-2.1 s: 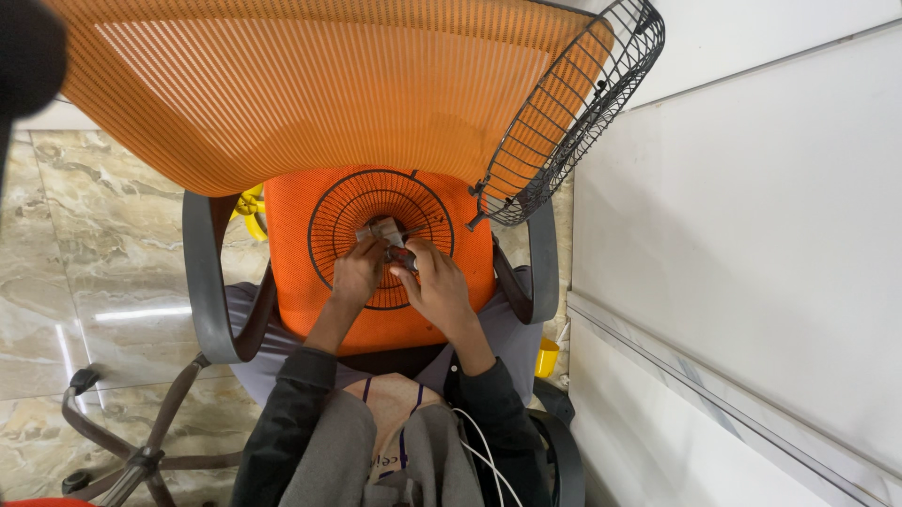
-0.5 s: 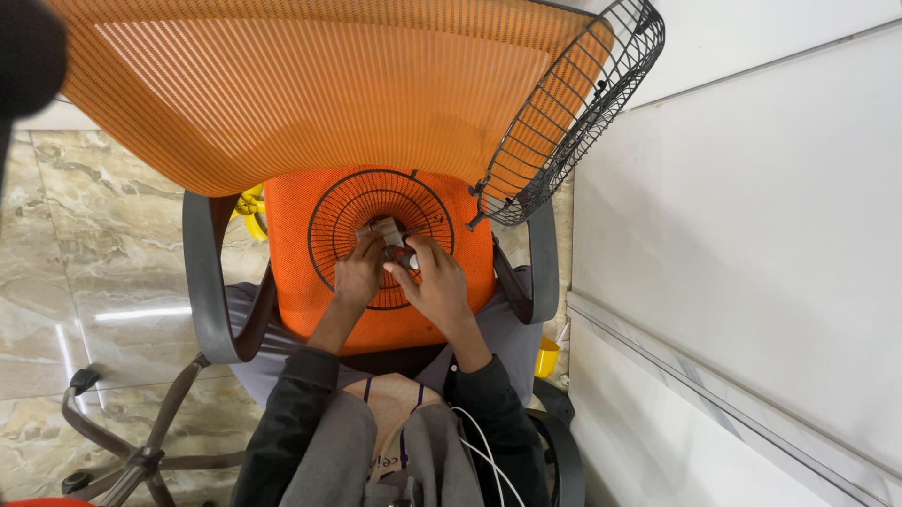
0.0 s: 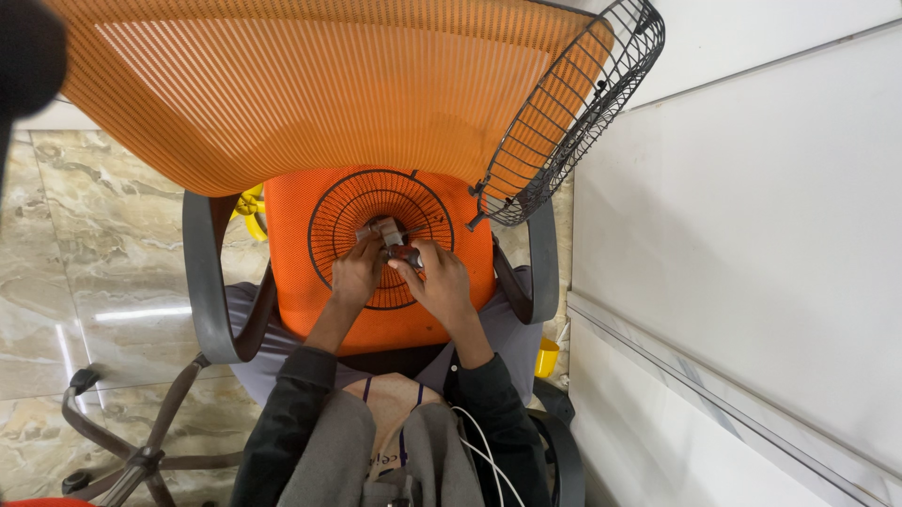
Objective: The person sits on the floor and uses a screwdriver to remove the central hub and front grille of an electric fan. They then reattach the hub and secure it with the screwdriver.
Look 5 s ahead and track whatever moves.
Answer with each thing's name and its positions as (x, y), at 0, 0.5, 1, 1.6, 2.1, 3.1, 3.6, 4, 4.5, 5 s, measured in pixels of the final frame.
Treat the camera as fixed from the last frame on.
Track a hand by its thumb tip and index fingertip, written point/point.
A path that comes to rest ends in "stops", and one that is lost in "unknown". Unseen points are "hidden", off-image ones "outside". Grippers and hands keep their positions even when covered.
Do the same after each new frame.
red-handled screwdriver: (399, 252) (399, 252) (397, 255) (399, 254) (400, 254) (418, 261) (438, 268) (444, 270) (445, 251) (438, 254)
silver fan motor: (383, 235) (383, 235) (385, 235) (385, 235) (383, 234) (384, 239) (384, 239) (389, 239) (346, 236) (341, 237)
left hand: (380, 250)/(378, 243) (380, 251)/(379, 245) (380, 253)/(378, 244) (379, 253)/(381, 243) (382, 253)/(384, 243) (371, 267)/(363, 242) (379, 274)/(359, 231) (399, 266)/(379, 215) (367, 258)/(328, 223) (362, 253)/(320, 226)
right hand: (392, 264)/(414, 242) (394, 262)/(412, 243) (390, 265)/(409, 245) (393, 269)/(410, 247) (398, 271)/(413, 245) (438, 289)/(441, 274) (444, 290)/(459, 279) (453, 293)/(459, 280) (457, 265)/(467, 256) (444, 269)/(456, 259)

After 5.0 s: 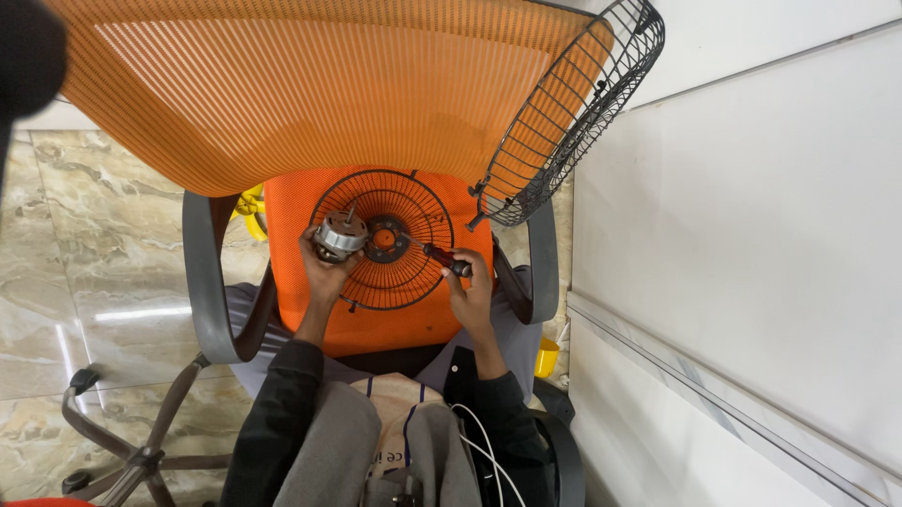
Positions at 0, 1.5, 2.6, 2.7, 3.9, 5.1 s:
red-handled screwdriver: (437, 253) (457, 240) (487, 269) (487, 270) (468, 268) (452, 253)
silver fan motor: (340, 237) (287, 246) (343, 234) (360, 236) (379, 260) (371, 256)
round black wire fan grille with hub plate: (382, 239) (381, 240) (388, 251) (388, 251) (379, 261) (368, 256)
left hand: (361, 253)/(319, 225) (310, 267)/(270, 233) (352, 257)/(329, 221) (365, 258)/(348, 222) (373, 271)/(364, 238) (364, 258)/(360, 233)
right hand: (443, 269)/(454, 259) (444, 250)/(447, 248) (465, 268)/(465, 265) (465, 269)/(465, 266) (452, 271)/(451, 266) (438, 259)/(442, 254)

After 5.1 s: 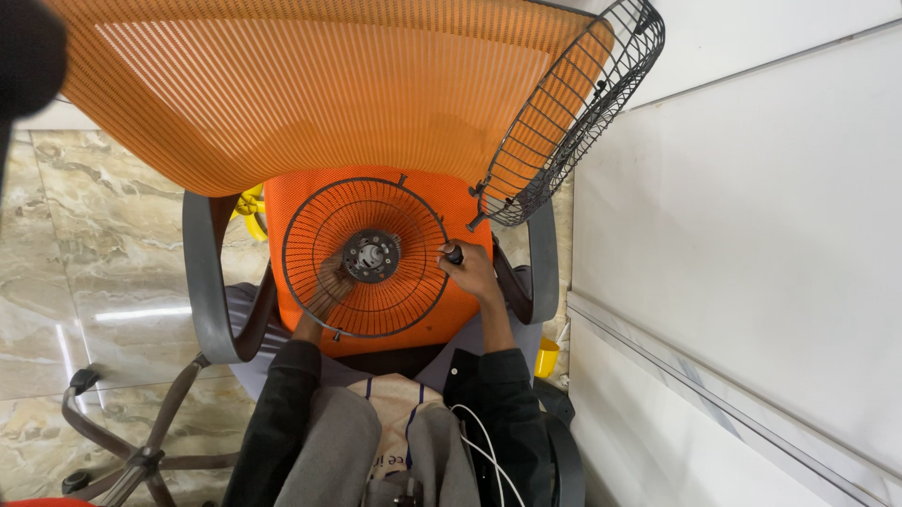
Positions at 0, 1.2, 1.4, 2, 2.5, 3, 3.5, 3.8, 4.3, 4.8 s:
red-handled screwdriver: (452, 253) (456, 254) (454, 255) (452, 254) (450, 254) (450, 254) (477, 281) (443, 272) stops
left hand: (364, 258)/(360, 233) (361, 255)/(362, 239) (360, 255)/(363, 241) (356, 254)/(361, 245) (319, 252)/(325, 244) (355, 263)/(352, 248) (373, 262)/(380, 254) (373, 263)/(380, 255) (365, 274)/(381, 256) (368, 276)/(366, 229)
right hand: (438, 259)/(442, 254) (444, 258)/(447, 252) (445, 257)/(448, 253) (442, 255)/(445, 249) (444, 256)/(450, 252) (443, 258)/(448, 252) (434, 256)/(440, 254) (404, 268)/(397, 255) (404, 265)/(395, 256) (396, 269)/(388, 250)

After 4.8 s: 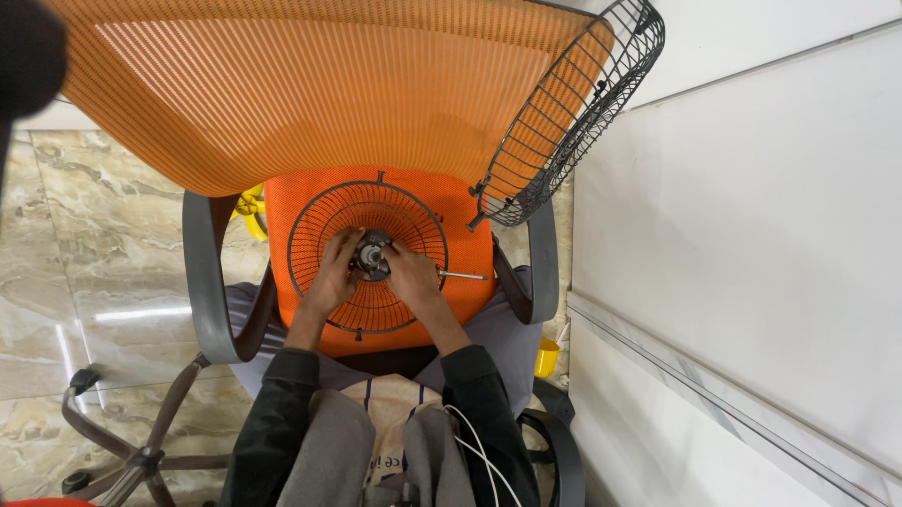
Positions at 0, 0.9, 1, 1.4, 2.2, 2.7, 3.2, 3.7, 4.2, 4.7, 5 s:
red-handled screwdriver: (438, 273) (430, 266) (430, 266) (432, 266) (431, 269) (431, 270) (429, 272) (428, 269) (428, 272) (416, 255) (413, 255)
left hand: (367, 277)/(366, 229) (356, 263)/(353, 231) (332, 246)/(318, 224) (313, 249)/(306, 234) (301, 267)/(325, 230) (299, 267)/(325, 229) (294, 271)/(324, 228) (294, 271)/(326, 228) (295, 263)/(306, 217) (301, 269)/(319, 228) (308, 263)/(318, 241)
right hand: (395, 269)/(388, 250) (386, 266)/(379, 258) (389, 267)/(381, 259) (392, 269)/(381, 260) (384, 271)/(377, 261) (382, 274)/(378, 260) (380, 274)/(378, 262) (371, 275)/(377, 263) (375, 275)/(378, 260) (368, 267)/(363, 257) (366, 259)/(360, 256)

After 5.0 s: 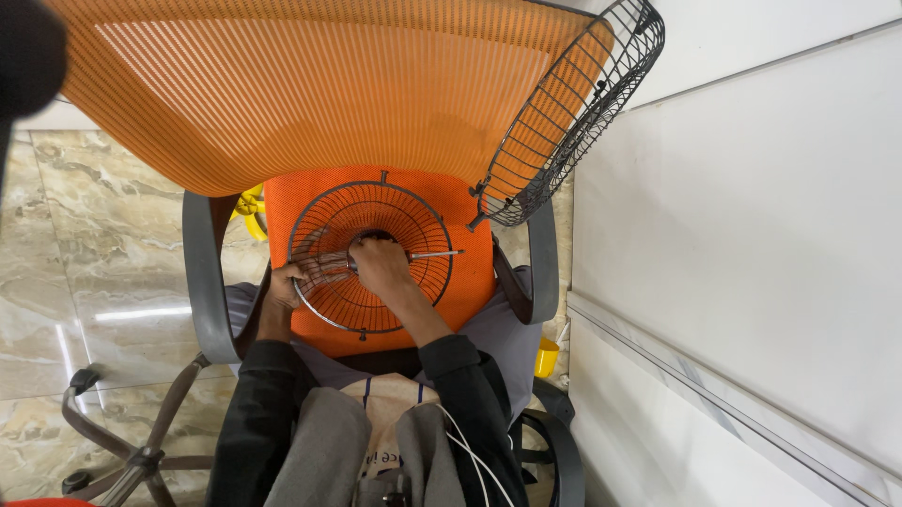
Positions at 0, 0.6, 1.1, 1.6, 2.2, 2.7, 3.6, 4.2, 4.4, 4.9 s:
red-handled screwdriver: (411, 255) (403, 273) (386, 260) (401, 276) (401, 274) (401, 276) (427, 284) (435, 270) stops
left hand: (307, 263)/(317, 240) (350, 262)/(358, 242) (346, 260)/(356, 244) (343, 261)/(355, 240) (349, 262)/(354, 245) (361, 270)/(362, 248) (352, 270)/(362, 261) (354, 267)/(368, 249) stops
right hand: (364, 259)/(359, 256) (362, 259)/(374, 255) (366, 260)/(379, 250) (363, 262)/(372, 257) (365, 259)/(372, 261) (366, 258)/(373, 257) (394, 258)/(398, 248) (392, 272)/(393, 251) (391, 263)/(389, 246) (393, 267)/(386, 256)

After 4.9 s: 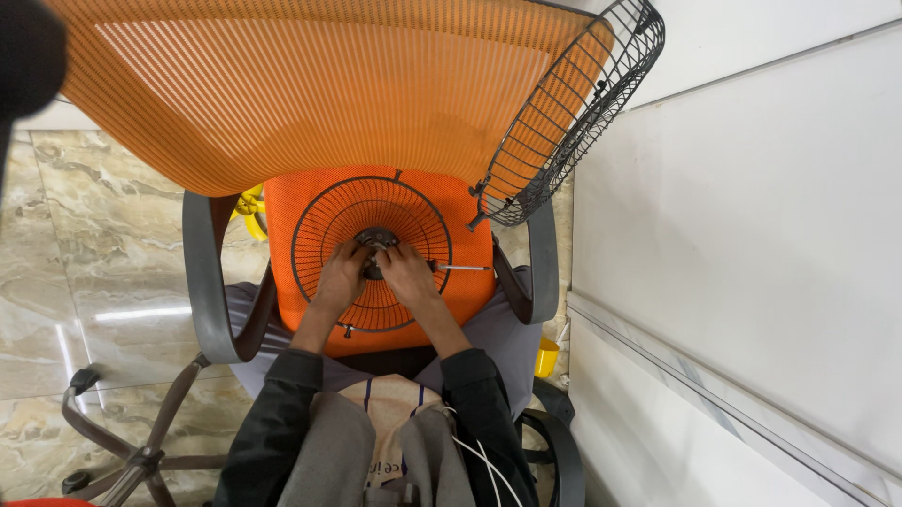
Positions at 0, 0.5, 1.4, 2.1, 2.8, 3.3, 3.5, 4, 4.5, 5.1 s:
red-handled screwdriver: (435, 266) (433, 269) (441, 274) (437, 274) (437, 280) (440, 291) (435, 291) (438, 297) (415, 265) (410, 257)
left hand: (357, 270)/(370, 249) (357, 273)/(365, 256) (366, 276)/(371, 261) (358, 278)/(373, 269) (361, 269)/(365, 261) (361, 260)/(368, 247) (360, 260)/(367, 247) (368, 262)/(372, 258) (366, 256)/(369, 250) (353, 232)/(363, 227)
right hand: (394, 267)/(387, 256) (392, 263)/(385, 252) (398, 266)/(393, 255) (395, 270)/(387, 252) (398, 270)/(390, 249) (400, 269)/(394, 254) (396, 273)/(390, 260) (392, 266)/(391, 251) (412, 262)/(411, 247) (389, 247)/(388, 242)

